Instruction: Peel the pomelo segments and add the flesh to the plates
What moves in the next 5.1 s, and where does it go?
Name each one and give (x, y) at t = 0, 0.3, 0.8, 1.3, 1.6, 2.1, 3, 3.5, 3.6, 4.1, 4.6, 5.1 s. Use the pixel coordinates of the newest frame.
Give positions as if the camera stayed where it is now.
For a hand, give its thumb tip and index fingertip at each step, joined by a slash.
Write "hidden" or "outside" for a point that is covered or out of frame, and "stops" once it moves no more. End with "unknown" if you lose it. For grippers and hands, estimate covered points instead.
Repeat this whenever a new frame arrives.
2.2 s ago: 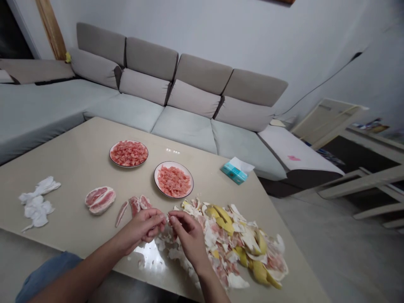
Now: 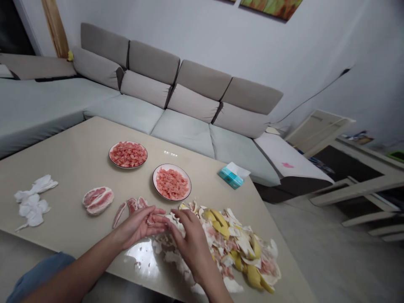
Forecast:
small pink pomelo segment: (155, 221) (157, 219) (159, 215) (158, 223) (160, 223) (165, 228) (166, 234) (165, 235) (164, 231) (163, 234) (163, 235) (163, 231)
left hand: (156, 205)/(165, 212) (156, 205)/(164, 210) (153, 203)/(163, 210) (155, 204)/(168, 210) (162, 214)/(167, 212) (169, 229)/(167, 228) (167, 239)/(167, 235) (165, 230)/(165, 232) (166, 224)/(166, 225) (168, 227)/(166, 227) (168, 228)/(165, 229) (167, 224)/(165, 226)
right hand: (173, 223)/(170, 210) (163, 214)/(158, 212) (165, 207)/(162, 208) (159, 228)/(159, 217) (163, 224)/(160, 220) (173, 229)/(168, 231) (169, 232)/(168, 239) (168, 231)/(167, 238) (168, 231)/(166, 235) (170, 233)/(165, 234) (171, 234)/(165, 236) (177, 233)/(171, 232)

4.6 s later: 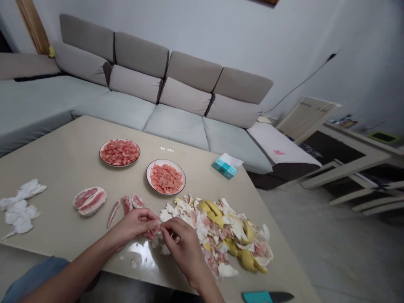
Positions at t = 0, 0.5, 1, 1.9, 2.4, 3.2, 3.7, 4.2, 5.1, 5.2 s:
right hand: (164, 228)/(158, 231) (170, 227)/(164, 226) (161, 230)/(157, 231) (163, 231)/(160, 236) (168, 225)/(163, 228) (159, 230)/(159, 234) (163, 227)/(166, 234) (153, 227)/(158, 228) (161, 223)/(161, 234) (161, 223)/(162, 234)

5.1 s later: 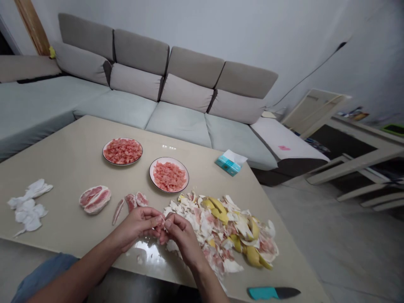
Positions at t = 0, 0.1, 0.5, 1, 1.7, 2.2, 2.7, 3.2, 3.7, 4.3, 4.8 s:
small pink pomelo segment: (161, 231) (161, 230) (161, 226) (162, 228) (154, 224) (159, 222) (154, 218) (148, 221) (161, 220) (163, 220) (146, 205)
left hand: (165, 219)/(166, 222) (165, 219)/(166, 223) (163, 218)/(166, 221) (167, 224)/(164, 223) (159, 209)/(164, 213) (163, 212)/(166, 219) (154, 203)/(160, 209) (147, 197)/(161, 201) (166, 225)/(160, 217) (162, 218)/(164, 217) (153, 201)/(153, 201)
right hand: (166, 220)/(166, 232) (166, 220)/(167, 231) (167, 220)/(168, 228) (164, 227)/(169, 236) (174, 228)/(174, 226) (165, 221)/(162, 211) (169, 190)/(167, 190) (151, 231)/(144, 222) (164, 221)/(162, 219) (169, 219)/(164, 220) (162, 173)/(161, 173)

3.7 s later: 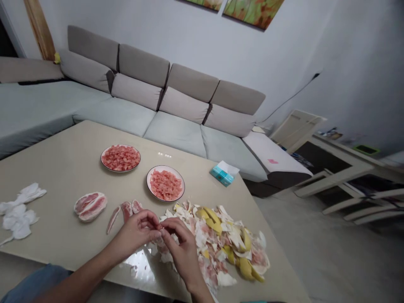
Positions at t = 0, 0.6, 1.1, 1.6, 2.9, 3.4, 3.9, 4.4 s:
small pink pomelo segment: (159, 228) (161, 229) (144, 212) (144, 205) hidden hidden hidden hidden
pomelo segment with white membrane: (137, 207) (137, 207) hidden hidden hidden hidden (145, 207) (147, 212)
left hand: (163, 233)/(158, 225) (161, 226)/(162, 225) (151, 209)/(151, 209) (146, 206)/(146, 203) unknown
right hand: (162, 229)/(159, 227) (167, 227)/(161, 228) (160, 181)/(158, 181) (144, 208)/(143, 206) (164, 173)/(165, 169) (166, 174)/(167, 172) (169, 167)/(170, 164) (163, 170)/(165, 166)

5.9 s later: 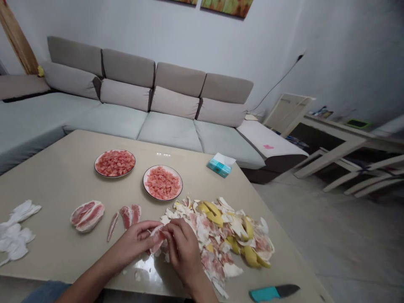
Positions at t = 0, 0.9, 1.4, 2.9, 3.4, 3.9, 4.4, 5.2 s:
pomelo segment with white membrane: (157, 237) (160, 245) (159, 239) (152, 229) (155, 236) (157, 231) (156, 232) (157, 228)
left hand: (162, 235)/(166, 224) (164, 241)/(170, 236) (160, 235)/(161, 230) (156, 227)/(160, 220) (162, 232)/(165, 229) (161, 230)/(161, 225) (161, 236)/(159, 227) (159, 230)/(159, 222)
right hand: (169, 232)/(162, 231) (174, 227)/(171, 234) (173, 223)/(169, 228) (178, 219)/(174, 230) (163, 228)/(160, 234) (166, 228)/(161, 233) (165, 233)/(160, 239) (163, 231)/(161, 232)

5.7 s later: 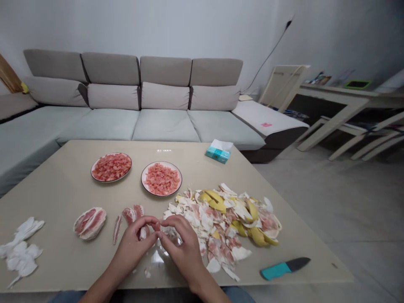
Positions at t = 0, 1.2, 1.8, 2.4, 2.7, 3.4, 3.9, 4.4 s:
pomelo segment with white membrane: (155, 228) (157, 231) (140, 220) (154, 229) (157, 230) (157, 234) (157, 233) (155, 231)
left hand: (158, 231)/(159, 223) (158, 226)/(161, 225) (145, 214)/(146, 213) (156, 225)/(156, 223) (159, 229)/(159, 228) stops
right hand: (160, 232)/(160, 227) (163, 229)/(163, 237) (164, 236)/(163, 242) (154, 237)/(155, 237) (161, 234)/(159, 244) (164, 236)/(162, 248) (165, 233)/(165, 246) (160, 230)/(157, 231)

